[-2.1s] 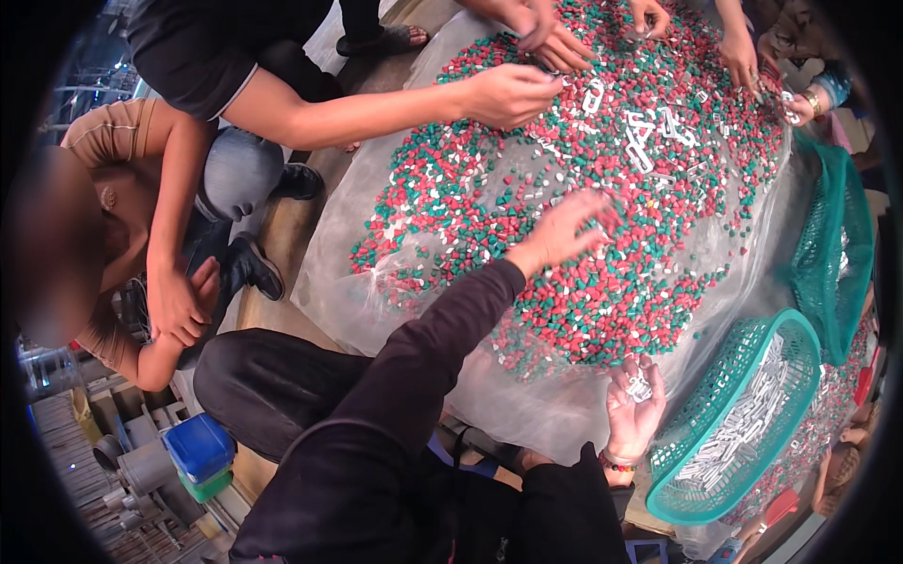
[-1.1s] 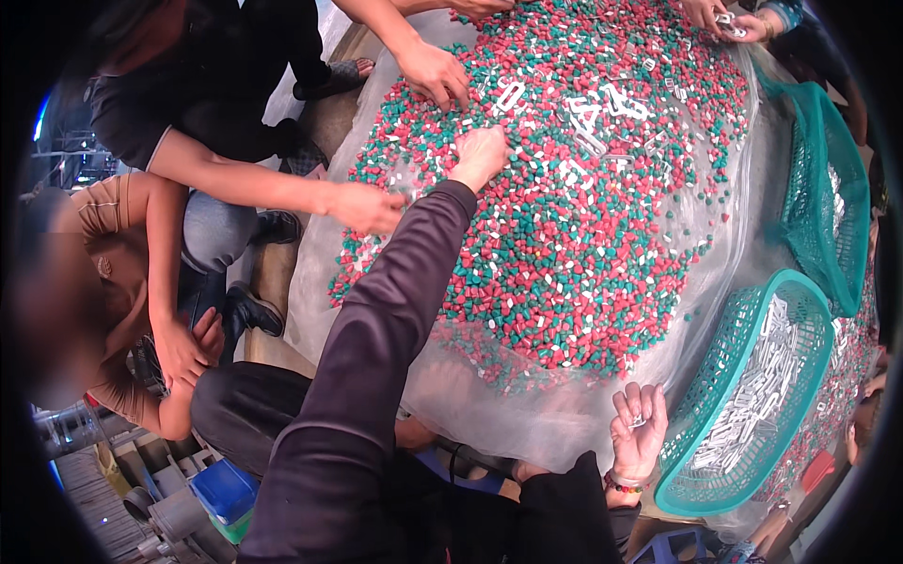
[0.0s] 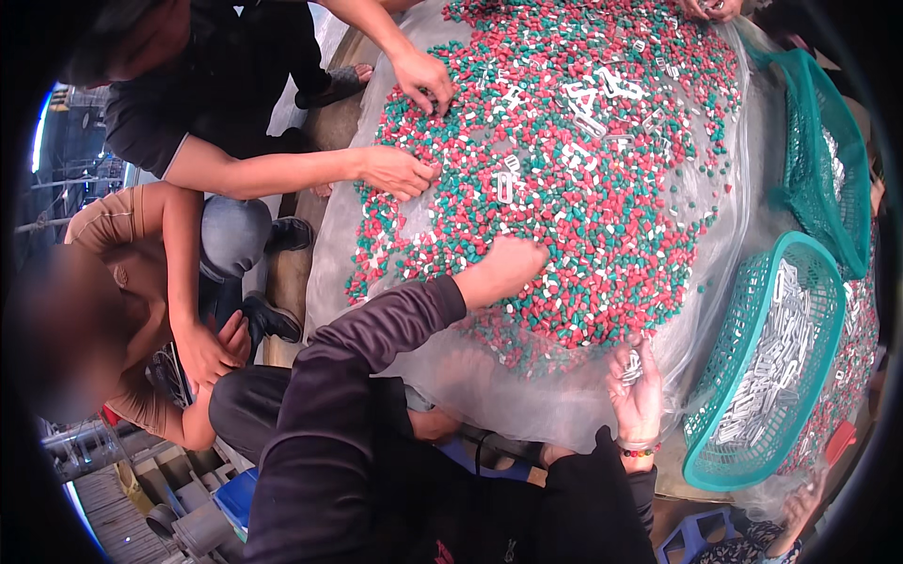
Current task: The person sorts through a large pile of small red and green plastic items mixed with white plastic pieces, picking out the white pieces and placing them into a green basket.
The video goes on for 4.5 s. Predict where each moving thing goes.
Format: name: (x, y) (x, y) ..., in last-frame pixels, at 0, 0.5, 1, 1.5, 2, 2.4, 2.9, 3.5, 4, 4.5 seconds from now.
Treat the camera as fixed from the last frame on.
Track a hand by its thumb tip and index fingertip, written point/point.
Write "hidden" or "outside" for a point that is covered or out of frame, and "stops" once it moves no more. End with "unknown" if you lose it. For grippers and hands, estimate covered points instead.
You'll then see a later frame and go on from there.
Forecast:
bunch of small white buckles: (632, 369) (629, 367) (625, 353) hidden hidden hidden hidden hidden hidden hidden
bunch of white oblong buckles: hidden hidden hidden hidden hidden hidden hidden hidden (579, 249) (599, 258)
left hand: (526, 267)/(535, 245) (499, 160)/(511, 153) (611, 347)/(644, 330) (522, 282)/(614, 246) (376, 274)/(423, 223) (405, 244)/(416, 226) (502, 192)/(510, 184) (462, 170)/(473, 174) (511, 184)/(522, 187) (552, 227)/(548, 219)
right hand: (654, 340)/(637, 342) (652, 348)/(627, 338) (656, 337)/(637, 316) unknown

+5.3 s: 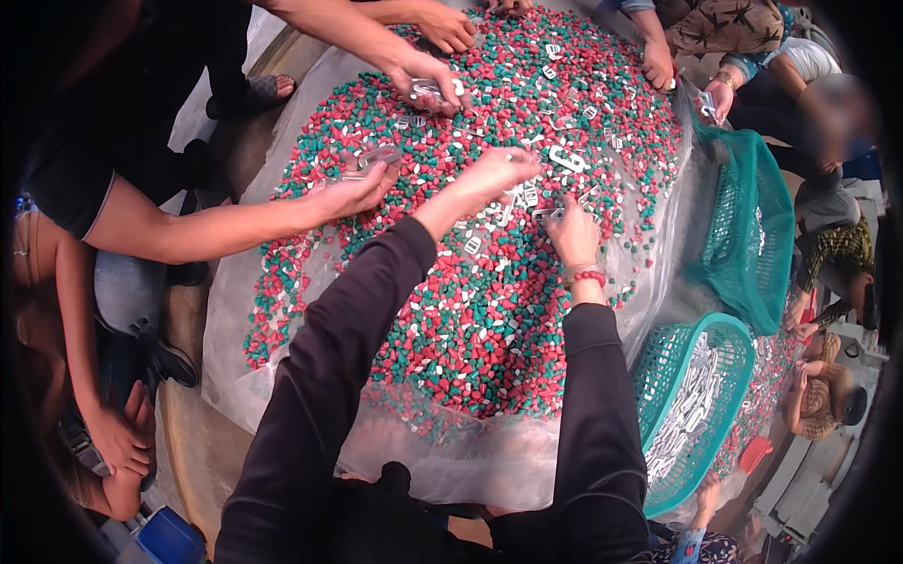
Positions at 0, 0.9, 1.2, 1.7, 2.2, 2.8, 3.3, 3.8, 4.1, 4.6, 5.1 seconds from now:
bunch of white oblong buckles: (555, 216) (589, 297) (622, 181) (606, 243) (574, 330) (536, 210) (530, 296) (488, 333) (497, 339) (521, 392) hidden
flat silvery buckle: hidden hidden hidden hidden hidden (457, 282) (440, 291) (450, 273) hidden hidden hidden
left hand: (529, 168)/(527, 168) (518, 185)/(523, 162) (519, 241)/(524, 222) (576, 141)/(584, 131) (501, 265)/(508, 252) (446, 287)/(448, 289) (436, 293)/(444, 296) (441, 284)/(466, 276) (507, 262)/(488, 245) (431, 285)/(436, 277) (472, 306)/(493, 281)
right hand: (550, 218)/(564, 203) (603, 279)/(599, 262) (606, 190)/(615, 195) (519, 271)/(531, 230) (610, 330)/(590, 288) (523, 219)/(533, 222) (522, 307)/(530, 307) (523, 322)/(504, 293) (531, 332)/(510, 311) (556, 381)/(546, 360) (728, 452)/(738, 456)

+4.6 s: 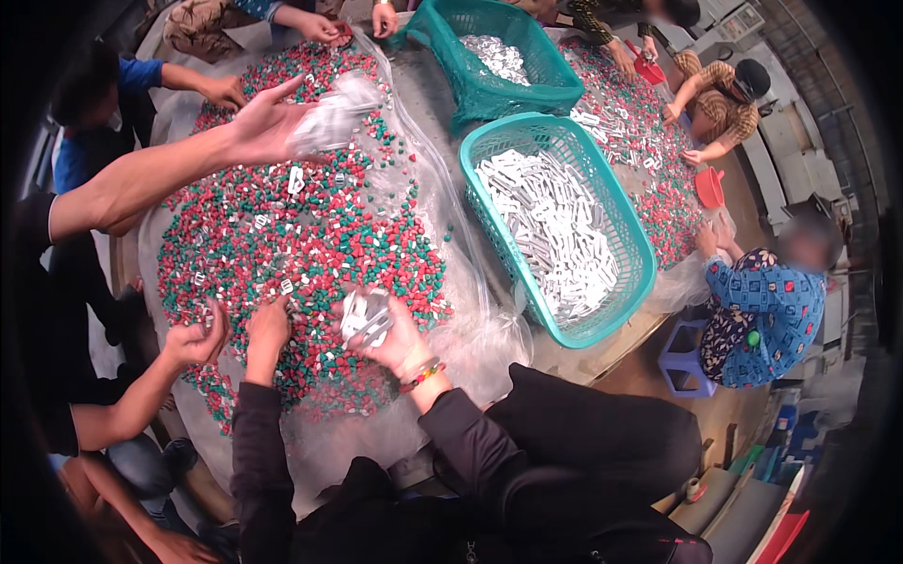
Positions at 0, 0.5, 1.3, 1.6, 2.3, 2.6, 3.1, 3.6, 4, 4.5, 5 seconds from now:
bunch of small silvery buckles: hidden hidden hidden hidden hidden hidden (252, 222) (257, 267) (210, 297) (227, 307) (245, 316)
left hand: (279, 314)/(280, 308) (284, 299)/(285, 274) (273, 281)/(267, 278) (294, 294)/(282, 279) (265, 317)/(256, 314) (256, 308)/(252, 300) (260, 221)/(253, 223) (256, 250)/(256, 249) (202, 279)/(211, 284) (294, 291)/(285, 285) (244, 296)/(246, 299)
right hand: (383, 289)/(355, 284) (617, 193)/(641, 187) (595, 169)/(612, 152) (347, 276)/(337, 256) (293, 310)/(294, 306) (302, 236)/(302, 234) (341, 181)/(347, 172) (326, 139)/(329, 139) (298, 255)/(287, 251) (326, 269)/(322, 258) (343, 357)/(336, 346)

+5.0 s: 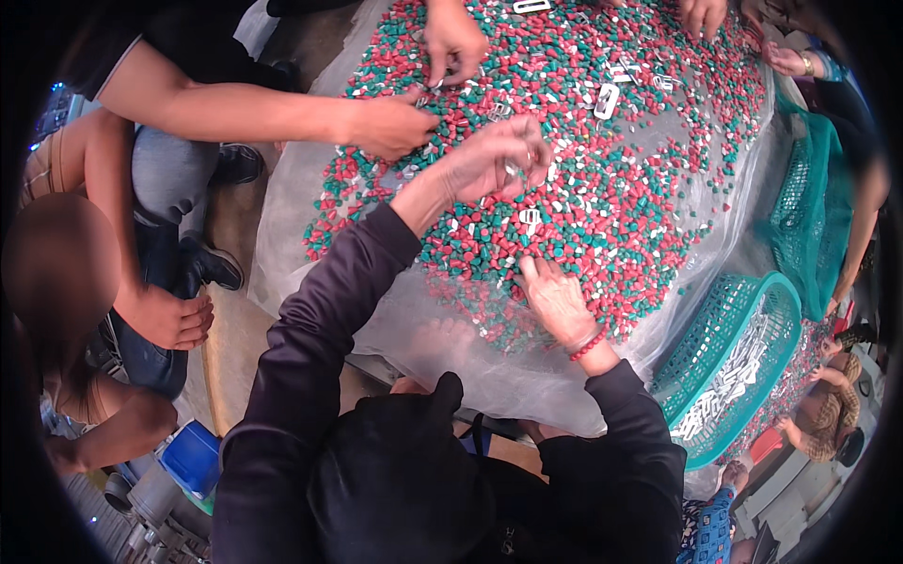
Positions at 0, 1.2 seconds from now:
bunch of small silvery buckles: (514, 165) (457, 117)
left hand: (539, 150)/(536, 155) (464, 96)/(480, 103)
right hand: (524, 279)/(531, 267) (525, 165)/(533, 171)

